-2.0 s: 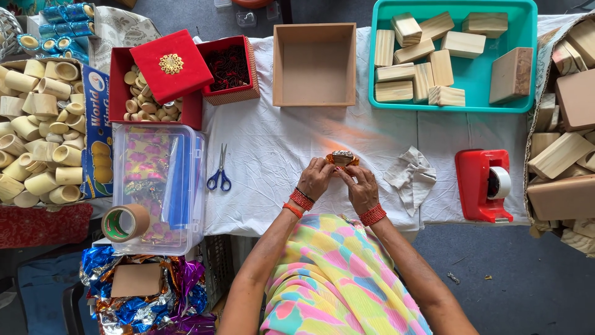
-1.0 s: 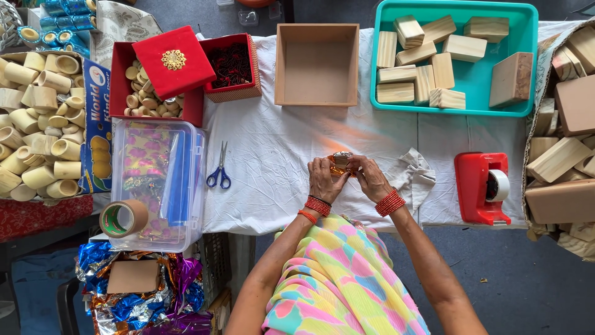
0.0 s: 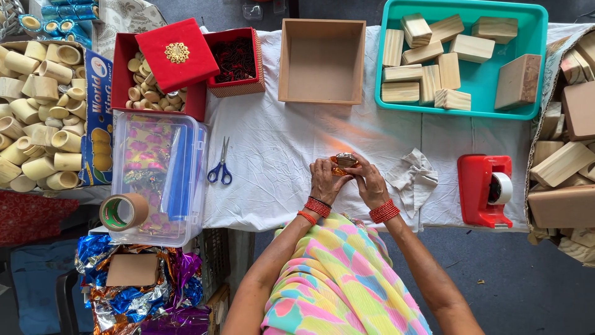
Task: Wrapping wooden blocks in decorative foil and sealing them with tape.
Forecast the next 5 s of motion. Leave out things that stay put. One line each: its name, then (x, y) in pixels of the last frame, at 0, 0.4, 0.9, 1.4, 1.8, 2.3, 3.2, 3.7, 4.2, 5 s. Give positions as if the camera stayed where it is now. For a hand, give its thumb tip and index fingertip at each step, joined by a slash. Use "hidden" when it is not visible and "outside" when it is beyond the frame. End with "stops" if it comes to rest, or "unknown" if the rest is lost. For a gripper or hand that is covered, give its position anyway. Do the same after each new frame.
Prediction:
left hand: (352, 177)/(334, 162) (351, 174)/(333, 163) (351, 174)/(335, 162) (348, 172)/(332, 159) (347, 173)/(333, 162) (345, 176)/(334, 166) (345, 184)/(339, 174) (348, 188)/(345, 177) (336, 185)/(343, 175) (338, 177)/(339, 169)
right hand: (354, 175)/(355, 153) (356, 171)/(357, 151) (348, 161)/(348, 158) (349, 171)/(344, 164) (351, 175)/(343, 166) (356, 187)/(345, 176) (360, 186)/(350, 180) (360, 185)/(351, 178) (358, 186)/(353, 185) (361, 181)/(341, 182)

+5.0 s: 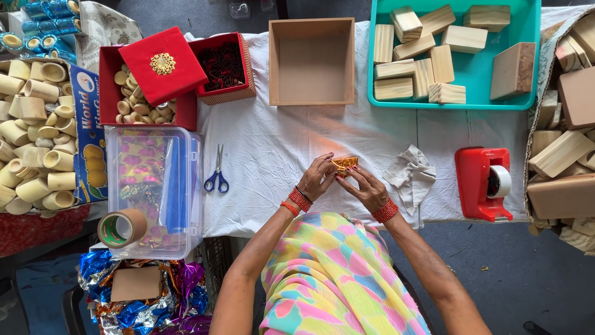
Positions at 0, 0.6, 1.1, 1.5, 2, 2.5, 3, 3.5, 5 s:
left hand: (334, 174)/(334, 166) (335, 174)/(332, 166) (334, 173)/(337, 168) (330, 180)/(339, 174) (339, 183)/(350, 173) stops
right hand: (357, 177)/(337, 179) (354, 181)/(341, 174) (352, 181)/(341, 173) (352, 181)/(341, 173) (355, 173)/(353, 158) (353, 174)/(352, 159) (368, 176)/(372, 164) (517, 215)/(513, 212) (509, 228)/(504, 226)

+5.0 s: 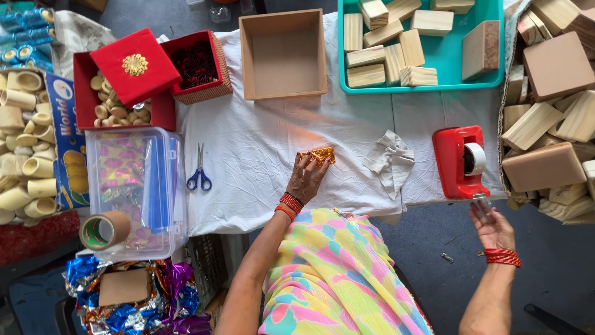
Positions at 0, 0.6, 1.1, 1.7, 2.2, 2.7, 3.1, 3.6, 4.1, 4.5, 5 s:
strip of clear tape: (482, 202) (476, 200) hidden hidden (338, 150) (336, 159) (334, 159) hidden hidden hidden hidden
left hand: (316, 172)/(328, 161) (314, 172)/(327, 161) (318, 172)/(330, 160) (322, 170)/(332, 157) (317, 166)/(333, 159) (323, 165)/(323, 143) (324, 166)/(323, 143) (325, 165)/(327, 154) stops
right hand: (492, 208)/(487, 206) (472, 197)/(470, 198) (446, 221)/(445, 220) (353, 150)/(350, 153) (339, 142)/(336, 149) (339, 160)/(339, 164) (336, 159)/(337, 165) (333, 158)/(337, 165) (340, 163)/(338, 164) (338, 167)/(336, 167) (341, 170)/(348, 168)

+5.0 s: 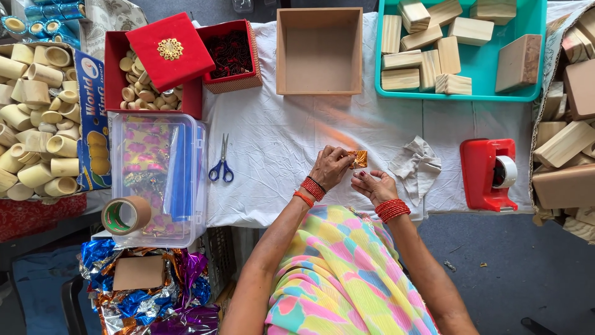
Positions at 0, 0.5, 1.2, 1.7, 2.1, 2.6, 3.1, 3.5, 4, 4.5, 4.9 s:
block wrapped in orange foil: (354, 159) (354, 162) (356, 162) (346, 163) (346, 163) (347, 161) (349, 161) (350, 168) (350, 160) (346, 159) (342, 159)
left hand: (348, 166)/(354, 157) (348, 168)/(354, 160) (349, 166)/(354, 159) (345, 158)/(349, 151) (340, 172)/(341, 161) (338, 166)/(339, 158) (337, 164)/(325, 148) (333, 176)/(329, 165) (329, 176)/(324, 169) (321, 179)/(321, 175) (315, 170)/(320, 168)
right hand: (365, 172)/(371, 170) (360, 171)/(366, 169) (366, 173)/(380, 164) (351, 175)/(352, 157) (351, 174)/(349, 159) (347, 165)/(351, 161) (348, 161)/(354, 148) (347, 179)/(356, 164) (336, 183)/(354, 167) (371, 160)/(379, 151) (359, 156)/(363, 141)

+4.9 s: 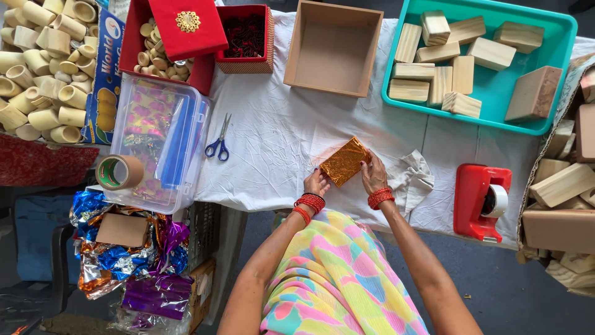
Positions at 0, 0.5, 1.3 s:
block wrapped in orange foil: (345, 161) (348, 169) (351, 102)
left hand: (317, 168)/(322, 167) (319, 163)/(323, 169) (327, 104)/(326, 100)
right hand: (363, 161)/(368, 147) (367, 182)/(377, 169) (363, 111)/(376, 100)

